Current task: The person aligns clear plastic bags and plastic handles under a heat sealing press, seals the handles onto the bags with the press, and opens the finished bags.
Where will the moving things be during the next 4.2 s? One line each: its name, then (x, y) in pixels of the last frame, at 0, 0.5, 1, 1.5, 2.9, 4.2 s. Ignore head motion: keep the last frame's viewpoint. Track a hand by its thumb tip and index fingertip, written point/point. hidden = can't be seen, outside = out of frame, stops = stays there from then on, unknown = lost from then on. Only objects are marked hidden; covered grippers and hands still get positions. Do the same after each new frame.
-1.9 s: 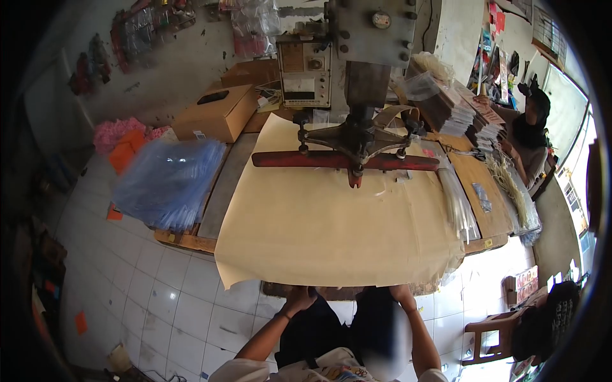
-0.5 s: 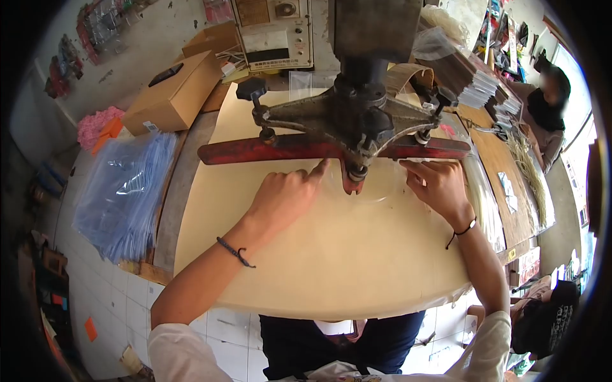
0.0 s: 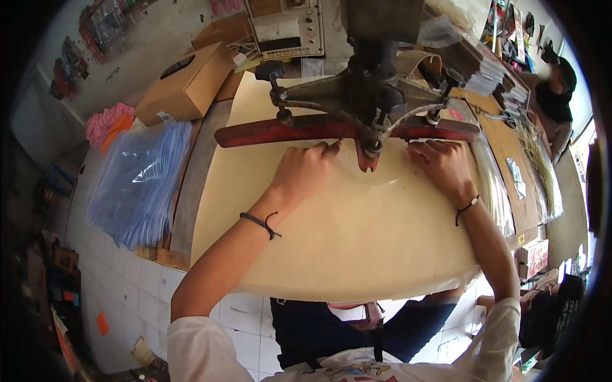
clear plastic bag with loop handle: (368, 115) (364, 110) (364, 112) (365, 111) (355, 111) (338, 111)
left hand: (324, 157)/(335, 142) (327, 153)/(333, 142) (329, 155)/(330, 148) (329, 152)/(331, 142) (318, 160)/(321, 142) (295, 158)/(285, 145)
right hand: (414, 152)/(413, 146) (413, 155)/(411, 150) (412, 156)/(410, 152) (412, 156)/(410, 152) (411, 156)/(409, 150) (401, 155)/(406, 153)

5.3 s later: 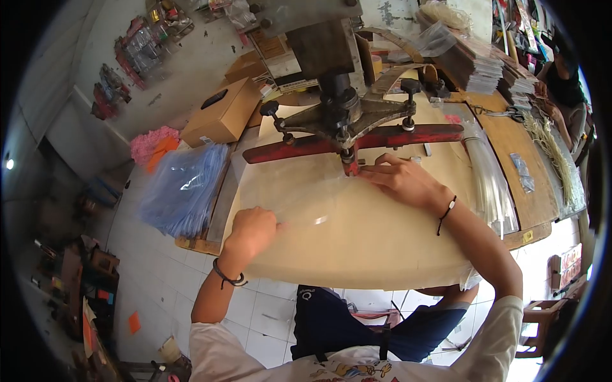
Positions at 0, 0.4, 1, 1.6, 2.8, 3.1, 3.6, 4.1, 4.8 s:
clear plastic bag with loop handle: (298, 186) (288, 202) (305, 228) (323, 223) (368, 268) (354, 246) (350, 254) (350, 255) (353, 250)
left hand: (288, 227)/(263, 231) (322, 299)/(325, 290) (339, 264)/(337, 227) (354, 276)/(373, 258) (264, 239)/(240, 197) (303, 234)/(288, 209) (296, 220)/(291, 222) (298, 223)/(303, 220) (312, 235)/(311, 228)
right hand: (375, 186)/(361, 175) (387, 186)/(375, 177) (388, 184)/(384, 180) (386, 201)/(383, 191) (466, 160)/(405, 149) (411, 225)/(385, 174) (399, 200)/(396, 201) (398, 201)/(395, 197) (392, 211)/(397, 197)

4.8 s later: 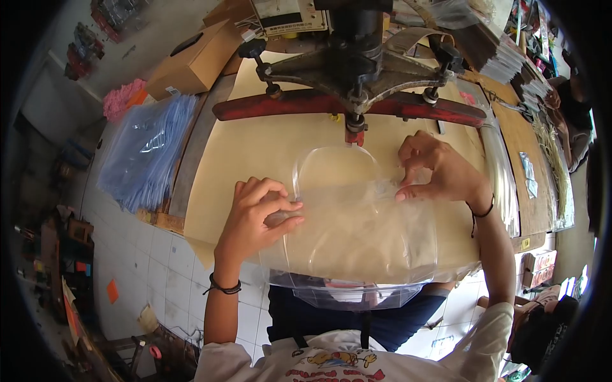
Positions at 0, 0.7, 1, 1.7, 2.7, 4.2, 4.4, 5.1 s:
clear plastic bag with loop handle: (349, 241) (344, 250) (348, 248) (347, 240) (349, 239) (350, 243) (343, 242) (279, 266)
left hand: (297, 217)/(297, 209) (290, 206)/(270, 198) (284, 197)/(251, 181) (279, 204)/(272, 199) (277, 195)/(271, 191) (289, 202)/(282, 170) (281, 206)/(263, 181) (172, 242)/(186, 232)
right hand: (401, 197)/(409, 180) (398, 202)/(401, 183) (404, 195)/(413, 178) (417, 186)/(433, 174) (419, 185)/(412, 171) (402, 190)/(409, 168) (412, 193)/(418, 178) (401, 162)/(401, 173)

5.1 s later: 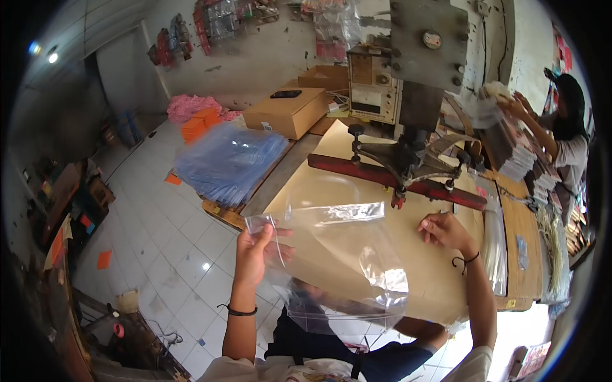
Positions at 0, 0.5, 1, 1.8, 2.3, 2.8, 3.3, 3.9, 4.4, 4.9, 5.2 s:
clear plastic bag with loop handle: (335, 263) (364, 262) (389, 343) (454, 375) hidden hidden hidden hidden hidden hidden hidden
translucent plastic handle strip: hidden hidden hidden hidden hidden (495, 253) (512, 241) (536, 220) (510, 242) stops
left hand: (269, 222)/(276, 222) (311, 231)/(314, 231) (366, 348)/(375, 340) (320, 234)/(324, 230) (320, 236)/(323, 229) (319, 237)/(322, 231) (318, 236)/(321, 230) (271, 193)/(267, 180) (239, 168)/(236, 171) (220, 154)/(224, 142) (196, 184)/(206, 167)

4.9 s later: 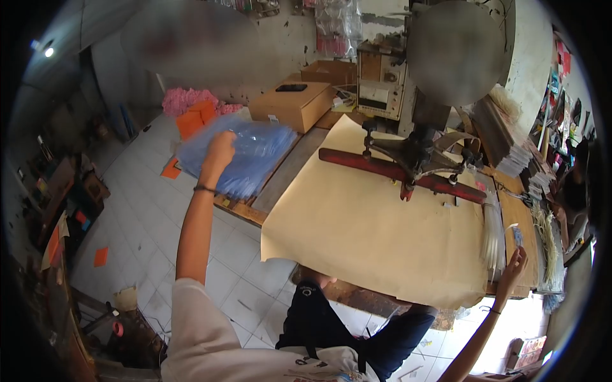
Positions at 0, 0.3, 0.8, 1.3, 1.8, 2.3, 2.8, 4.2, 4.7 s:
clear plastic bag without handle: (239, 146) (258, 142) (316, 213) (320, 222) (338, 217) (361, 202) (354, 201) (345, 198) (347, 202)
left hand: (229, 147)/(233, 134) (216, 176)/(228, 158) (293, 272)/(301, 266) (336, 290)/(343, 283) (341, 284)/(351, 276) (319, 235)/(324, 231) (310, 224)/(309, 223) (356, 234)/(359, 224) (351, 223)/(354, 218)
right hand: (518, 251)/(520, 248) (508, 258)/(515, 253) (374, 270)/(369, 248) (386, 239)/(382, 230) (395, 240)/(393, 229) (399, 231)/(396, 223) (396, 224)/(395, 223) (396, 226)/(395, 224) (394, 214)/(399, 220)

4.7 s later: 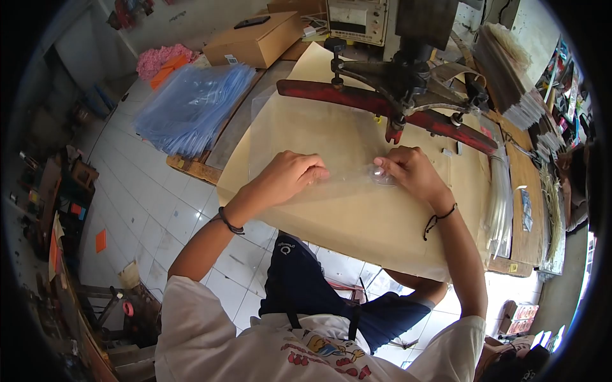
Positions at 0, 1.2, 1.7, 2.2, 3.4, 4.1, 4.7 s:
clear plastic bag without handle: (311, 148) (314, 158) stops
left hand: (320, 174)/(325, 167) (369, 179)/(373, 166) (368, 179)/(380, 160) (369, 179)/(380, 159) (367, 181)/(378, 161) (369, 184)/(382, 163) (369, 188)/(383, 164)
right hand: (377, 162)/(385, 169) (398, 174)/(394, 169) (397, 173)/(389, 166) (395, 176)/(387, 171) (389, 179)/(380, 173) (396, 181)/(390, 177) (394, 189)/(393, 181)

